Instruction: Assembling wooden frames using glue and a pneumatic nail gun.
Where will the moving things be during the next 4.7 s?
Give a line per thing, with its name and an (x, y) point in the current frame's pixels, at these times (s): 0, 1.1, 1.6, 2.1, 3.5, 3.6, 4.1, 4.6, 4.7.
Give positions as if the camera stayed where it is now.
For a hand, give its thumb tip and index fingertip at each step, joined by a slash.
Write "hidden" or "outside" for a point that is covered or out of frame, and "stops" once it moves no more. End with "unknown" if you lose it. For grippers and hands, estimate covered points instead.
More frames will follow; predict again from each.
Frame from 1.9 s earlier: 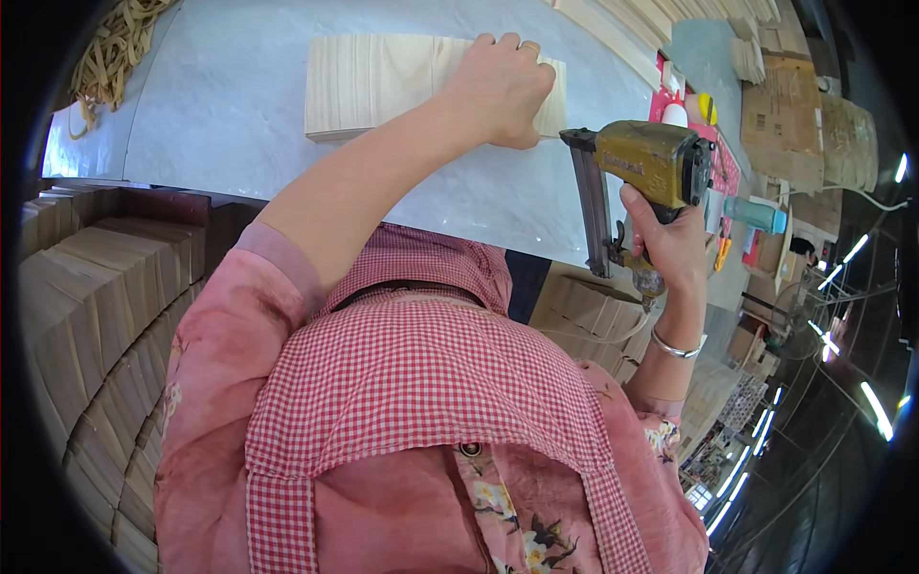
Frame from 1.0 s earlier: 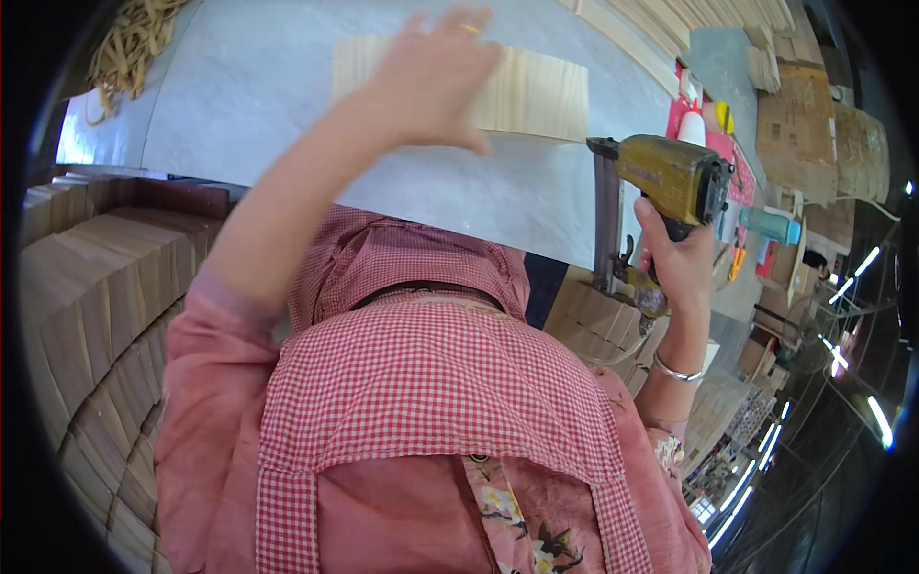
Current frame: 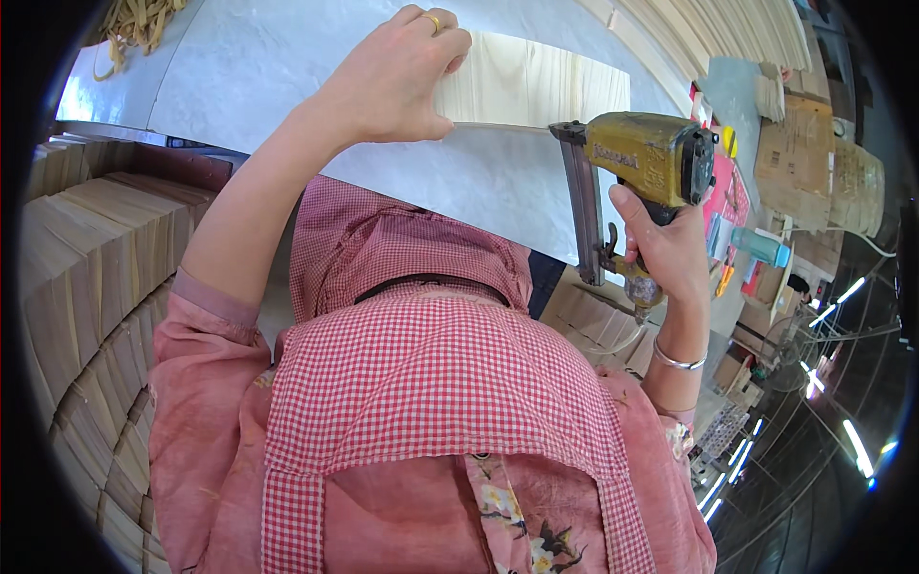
yellow pneumatic nail gun: (635, 175) (548, 144) (542, 134) (613, 192) (581, 184) (583, 184) stops
wooden box with bottom panel: (503, 83) (483, 67) (479, 58) (408, 37) (443, 58) (444, 59) (446, 65) (442, 66) (438, 66)
left hand: (433, 104)/(445, 63) (413, 117)/(417, 64) (412, 118)/(416, 60) (411, 178)/(394, 125) outside outside outside outside outside
right hand: (616, 194)/(626, 189) (517, 186)/(539, 166) (518, 180)/(539, 157) (591, 228)/(610, 207) (556, 224)/(576, 190) (557, 219)/(577, 186) (559, 216)/(578, 180) (559, 217)/(580, 187) (559, 218)/(580, 190)

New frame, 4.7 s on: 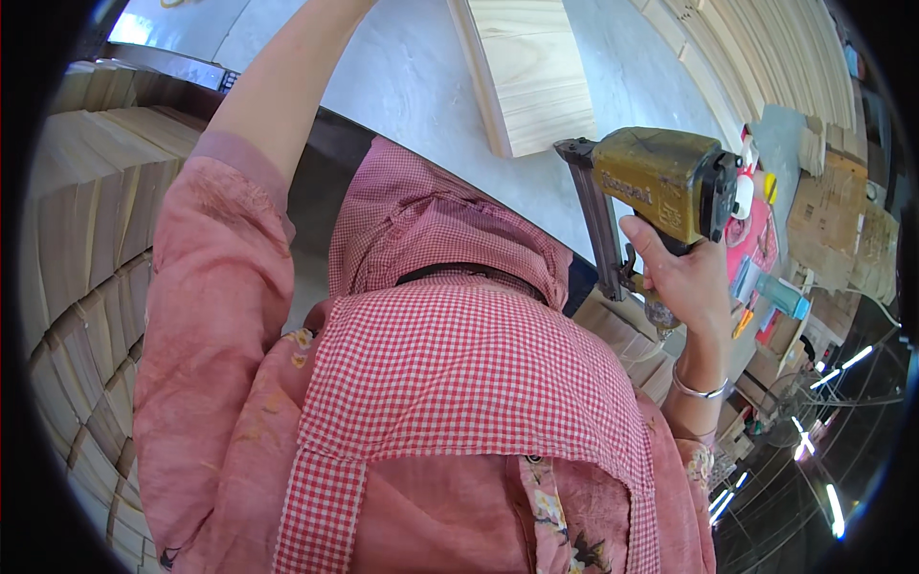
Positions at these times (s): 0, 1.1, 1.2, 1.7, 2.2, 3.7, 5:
yellow pneumatic nail gun: (655, 197) (721, 201) (720, 201) (719, 198) (681, 179) (537, 141) (488, 51)
wooden box with bottom panel: (524, 63) (541, 81) (542, 82) (542, 83) (560, 81) (497, 55) (472, 70)
left hand: outside (596, 117)/(599, 51) (597, 116)/(600, 51) (595, 117)/(601, 51) (529, 102)/(547, 31) (445, 121)/(437, 3) (445, 119)/(430, 5)
right hand: (625, 228)/(644, 205) (701, 211)/(704, 218) (700, 210)/(703, 217) (697, 211)/(702, 214) (653, 205)/(665, 200) (528, 183)/(551, 151) (504, 95)/(537, 78)

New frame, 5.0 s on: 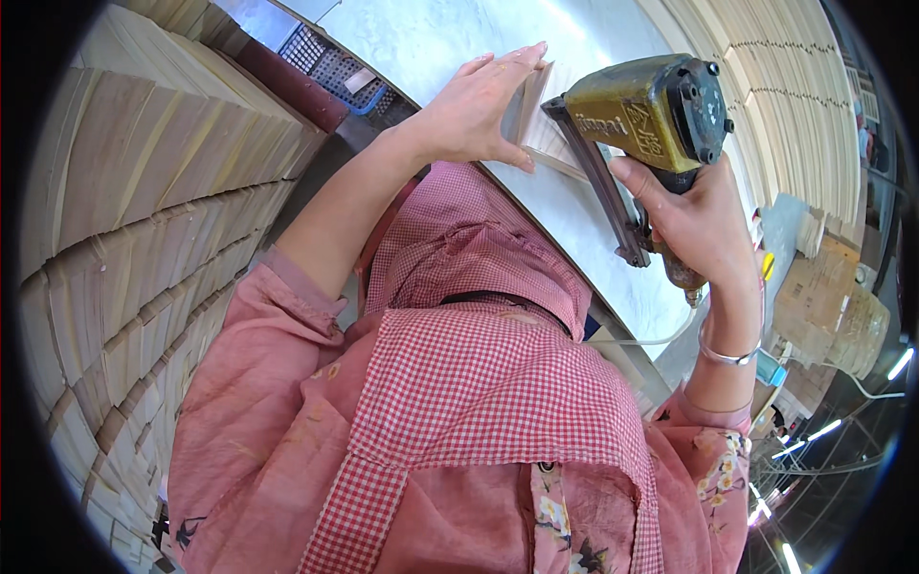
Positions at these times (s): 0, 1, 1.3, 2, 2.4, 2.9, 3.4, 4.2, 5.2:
yellow pneumatic nail gun: (639, 136) (725, 315) (706, 310) (702, 323) stops
wooden box with bottom panel: (563, 122) (614, 151) (605, 150) (591, 141) (605, 139) (601, 137) stops
left hand: (524, 157)/(545, 52) (481, 162)/(502, 149) (473, 162)/(493, 148) (468, 185)/(490, 158) (623, 201)/(679, 167) (617, 200)/(670, 164) (623, 202)/(671, 166) (619, 199)/(670, 166) (603, 135)/(637, 94)
right hand: (618, 165)/(636, 155) (706, 326)/(723, 321) (690, 324)/(712, 323) (629, 209)/(642, 188) (627, 201)/(633, 183) (638, 199)/(637, 191) (632, 201)/(630, 193) (624, 206)/(638, 181) (624, 204)/(637, 182)

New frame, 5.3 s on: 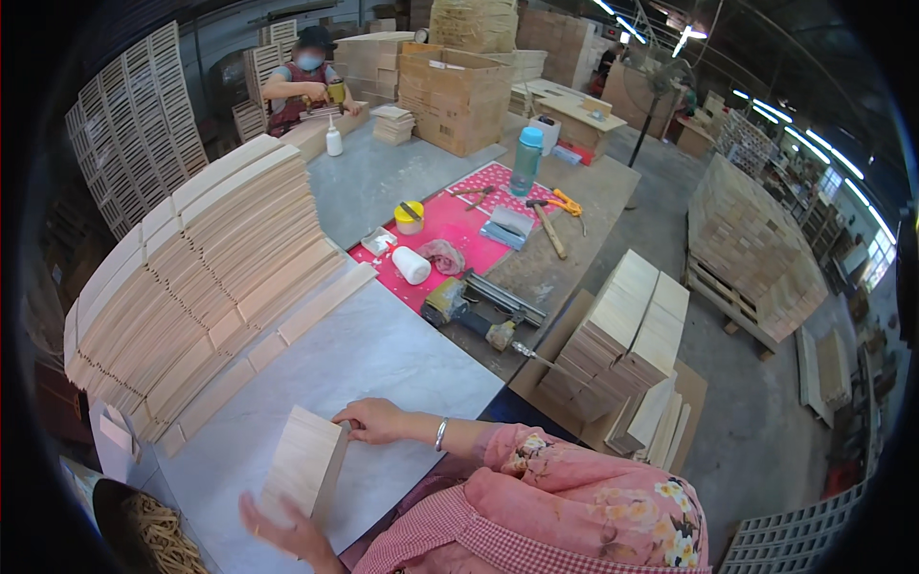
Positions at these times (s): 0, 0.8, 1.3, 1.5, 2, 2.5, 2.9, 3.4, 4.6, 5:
wooden box with bottom panel: (304, 471) (287, 513) (307, 507) (305, 508) (307, 518) (313, 503) (314, 498) (257, 509) hidden hidden
left hand: (277, 504)/(246, 494) (214, 519)/(199, 513) (221, 495)/(229, 503) (224, 493)/(233, 500) (239, 517)/(238, 508) (235, 481)/(243, 489) (220, 484)/(217, 482) (330, 532)/(316, 523) unknown
right hand: (358, 434)/(338, 422) (343, 482)/(335, 458) (353, 468)/(360, 472) (355, 472)/(362, 475) (356, 478)/(361, 479) (363, 461)/(368, 465) (361, 459)/(368, 464) (362, 464)/(352, 462) (346, 460)/(343, 459) (340, 456)/(336, 452)

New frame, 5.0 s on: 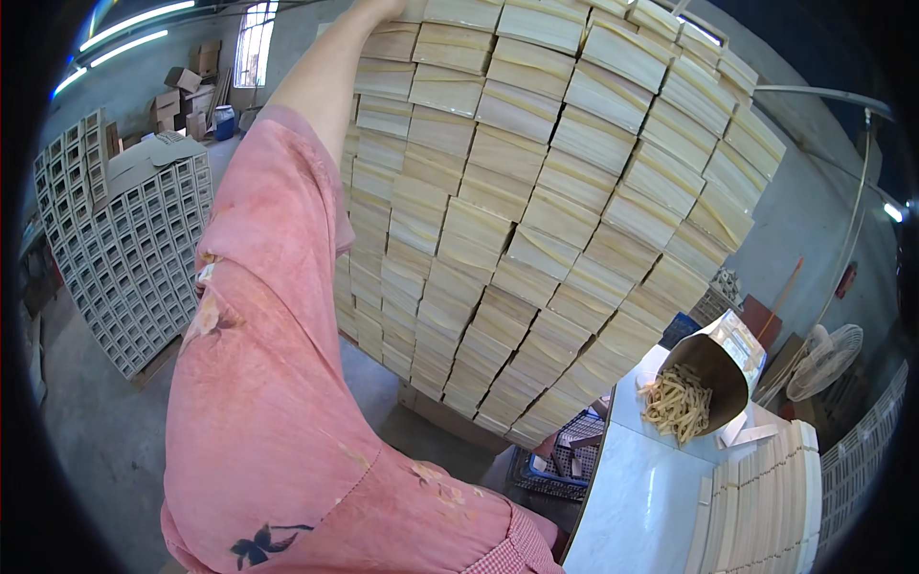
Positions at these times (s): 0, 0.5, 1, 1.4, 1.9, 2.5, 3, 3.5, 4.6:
left hand: (399, 0)/outside (430, 79)/(425, 68) (615, 529)/(622, 526) (639, 513)/(669, 511) (662, 497)/(675, 508) (652, 465)/(659, 458) (631, 463)/(635, 460) (636, 469)/(643, 472) (644, 531)/(636, 533)
right hand: outside outside outside outside outside outside outside outside (595, 570)/(605, 573)

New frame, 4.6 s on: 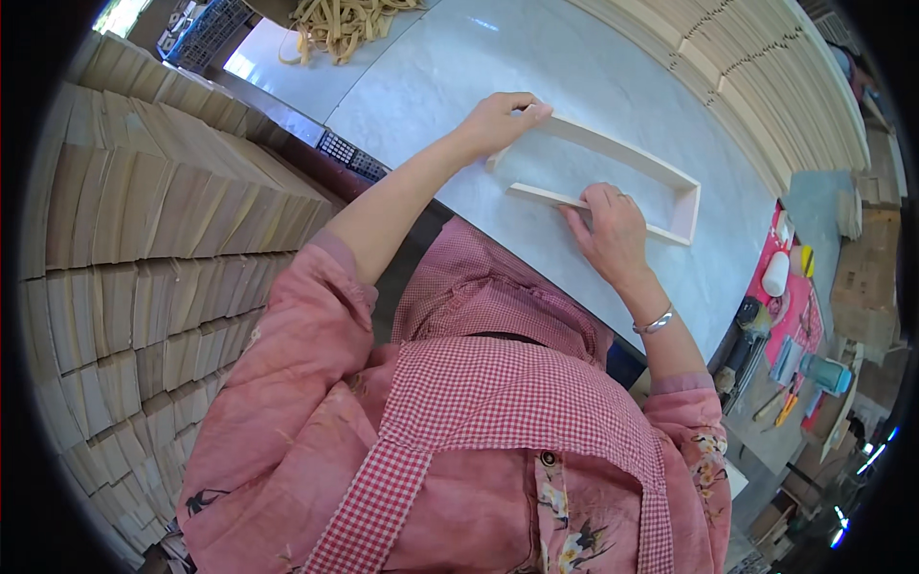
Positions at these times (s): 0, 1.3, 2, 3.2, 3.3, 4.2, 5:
grooved wooden strip that folds into a frame: (610, 169) (602, 175) (607, 175) (616, 182) (616, 181) (588, 185) (611, 184)
tan rubber band: hidden hidden hidden hidden hidden (452, 5) (550, 113)
left hand: (541, 115)/(537, 121) (510, 101)/(533, 109) (490, 181)/(521, 109) (526, 198)/(555, 129) (528, 196)/(558, 128) (524, 202)/(558, 131) (525, 197)/(545, 119)
right hand: (570, 211)/(583, 202) (491, 171)/(525, 170) (493, 171)/(525, 169) (551, 206)/(532, 185) (553, 205)/(535, 186) outside (554, 138)/(560, 138)

